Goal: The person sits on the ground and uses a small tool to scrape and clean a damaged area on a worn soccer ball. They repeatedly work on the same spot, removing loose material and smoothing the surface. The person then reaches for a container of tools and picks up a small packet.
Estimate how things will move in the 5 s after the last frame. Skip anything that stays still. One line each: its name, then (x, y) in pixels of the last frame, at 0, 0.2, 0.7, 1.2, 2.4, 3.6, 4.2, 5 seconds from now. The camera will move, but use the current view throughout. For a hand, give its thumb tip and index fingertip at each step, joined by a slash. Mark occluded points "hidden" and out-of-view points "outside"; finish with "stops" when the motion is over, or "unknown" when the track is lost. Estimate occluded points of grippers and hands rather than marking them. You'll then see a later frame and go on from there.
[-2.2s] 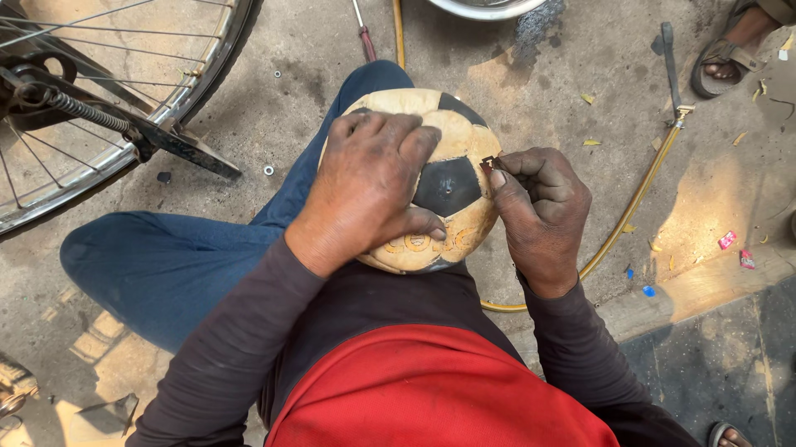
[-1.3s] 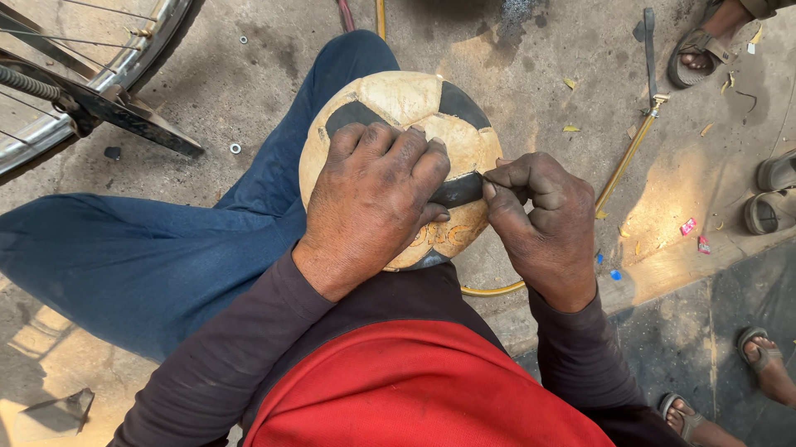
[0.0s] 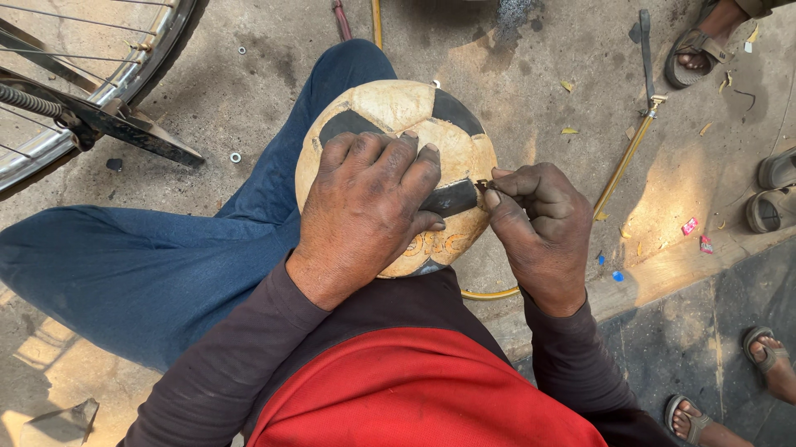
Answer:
small razor blade: (485, 185) (483, 185) (488, 195) (488, 184) (489, 187) (485, 214) (478, 195) (474, 201)
left hand: (437, 232)/(431, 156) (442, 235)/(435, 159) (442, 235)/(442, 157) (444, 234)/(442, 155) (449, 220)/(442, 162) (444, 206)/(447, 163) (436, 214)/(430, 193) (441, 221)/(431, 191)
right hand: (492, 196)/(497, 190) (492, 194)/(497, 187) (495, 203)/(497, 201) (495, 193)/(499, 191) (494, 197)/(500, 191) (496, 217)/(499, 215) (485, 204)/(488, 191) (482, 206)/(482, 198)

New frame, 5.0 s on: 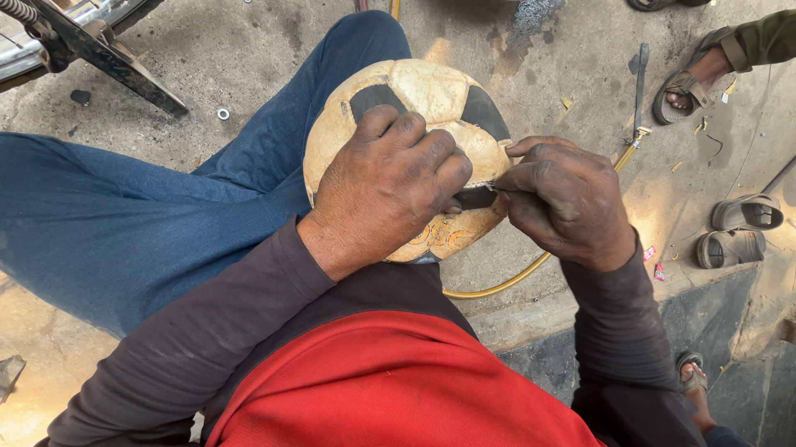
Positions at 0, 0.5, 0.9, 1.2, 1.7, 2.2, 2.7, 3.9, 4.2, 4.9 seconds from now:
small razor blade: (493, 186) (492, 187) (491, 191) (511, 187) (491, 189) (508, 189) (490, 191) (501, 187) (494, 153) (475, 53)
left hand: (456, 203)/(452, 169) (459, 202)/(453, 169) (459, 202)/(449, 175) (463, 201)/(452, 175) (458, 196)/(450, 175) (467, 214)/(455, 176) (462, 202)/(454, 174) (463, 214)/(452, 176) (451, 217)/(457, 155) (414, 192)/(450, 163)
right hand: (499, 193)/(503, 184) (503, 188)/(509, 184) (503, 197)/(506, 183) (514, 183)/(520, 184) (495, 193)/(507, 183) (512, 187)/(518, 183) (500, 194)/(502, 185) (514, 191)/(522, 185) (586, 121)/(586, 117) (479, 63)/(479, 61)

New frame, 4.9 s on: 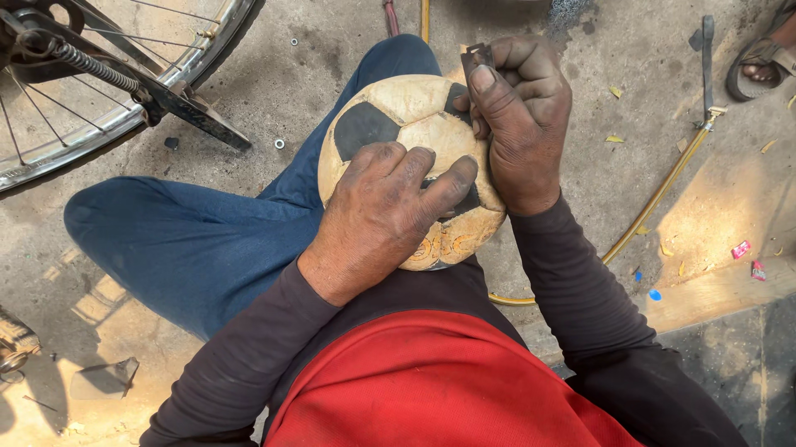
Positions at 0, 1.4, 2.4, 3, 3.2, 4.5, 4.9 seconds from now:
small razor blade: (476, 61) (455, 55) (456, 59) (449, 64) (451, 58) (492, 199) (482, 208)
left hand: (434, 196)/(463, 165) (455, 219)/(432, 173) (444, 216)/(431, 187) (450, 210)/(416, 199) (459, 217)/(416, 207) (458, 221)/(454, 213) (463, 217)/(453, 223)
right hand: (480, 69)/(482, 67) (459, 68)/(460, 58) (461, 74)/(464, 71) (452, 76)/(458, 74) (452, 72)/(458, 73) (501, 208)/(507, 204) (495, 216)/(496, 212)

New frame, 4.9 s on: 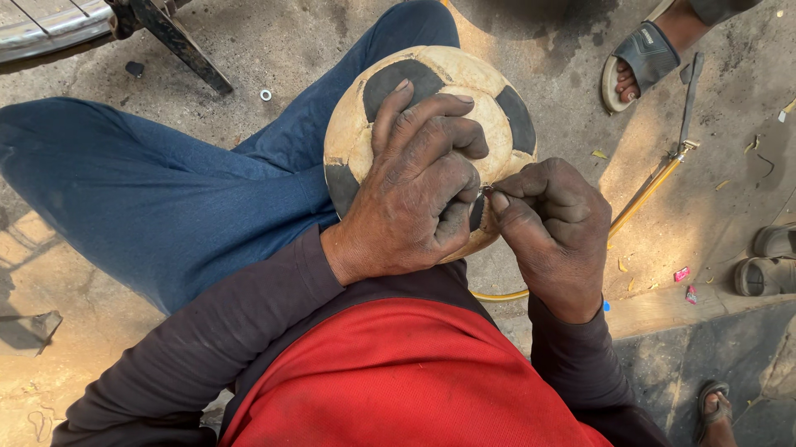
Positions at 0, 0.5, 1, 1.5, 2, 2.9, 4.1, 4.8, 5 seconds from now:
worn black and white soccer ball: (430, 154) (432, 153) (434, 153) (432, 145) (433, 144) (434, 148) (428, 146) (418, 143) (413, 140)
small razor blade: (489, 191) (496, 199) (487, 209) (501, 196) (487, 202) (468, 216) (454, 223) (449, 224) (451, 214)
left hand: (468, 198)/(459, 201) (449, 205)/(445, 199) (458, 210)/(458, 208) (465, 210)/(472, 188) (449, 217)/(453, 198) (455, 232)/(439, 230) (435, 231)/(436, 222) (440, 231)/(424, 223) (409, 214)/(418, 211)
right hand: (502, 201)/(503, 197) (506, 203)/(512, 199) (497, 217)/(503, 217) (513, 207)/(520, 199) (498, 211)/(504, 207) (479, 220)/(483, 221) (464, 229)/(470, 229) (459, 227)/(466, 224) (458, 218)/(468, 216)

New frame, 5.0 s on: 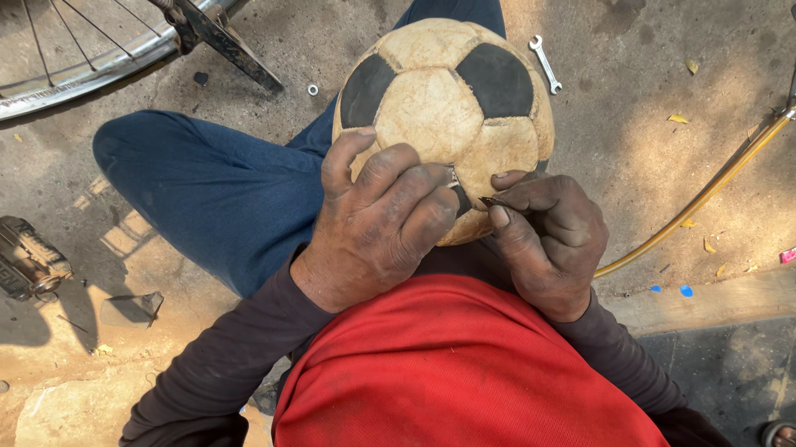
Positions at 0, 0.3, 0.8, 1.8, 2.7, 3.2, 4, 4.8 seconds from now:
worn black and white soccer ball: (443, 130) (434, 132) (423, 134) (422, 132) (425, 128) (426, 129) (414, 123) (408, 126)
small razor blade: (489, 202) (463, 196) (456, 191) (456, 199) (456, 201) (456, 203) (453, 195) (427, 199)
left hand: (443, 205)/(451, 202) (425, 200)/(437, 175) (412, 205)/(418, 189) (434, 218)/(431, 198) (431, 220)/(430, 202) (435, 224)/(433, 206) (414, 204)/(417, 173) (397, 211)/(398, 198)
right hand: (496, 207)/(507, 205) (472, 199)/(479, 195) (465, 198)/(469, 191) (467, 203)/(473, 200) (466, 207)/(474, 206) (461, 207)/(469, 210) (462, 200)/(468, 199) (435, 204)/(438, 205)

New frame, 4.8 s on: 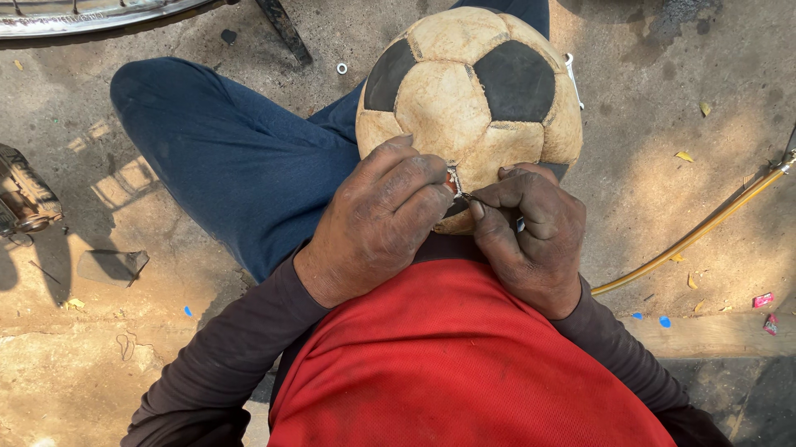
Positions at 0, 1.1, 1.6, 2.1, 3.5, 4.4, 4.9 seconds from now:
worn black and white soccer ball: (469, 120) (461, 121) (462, 120) (459, 116) (410, 97) (405, 102) (384, 91)
small razor blade: (469, 197) (467, 203) (468, 211) (478, 187) (435, 153) (432, 166) (456, 114)
left hand: (439, 206)/(447, 192) (441, 207)/(436, 204) (436, 209)/(426, 210) (435, 201)/(444, 179) (404, 169)/(399, 160) (397, 174)/(395, 167) (391, 179)/(363, 124)
right hand: (476, 204)/(480, 205) (474, 205)/(479, 208) (479, 214)/(480, 217) (487, 194)/(492, 191) (446, 159)/(448, 157) (440, 173)/(443, 169) (459, 134)/(468, 114)

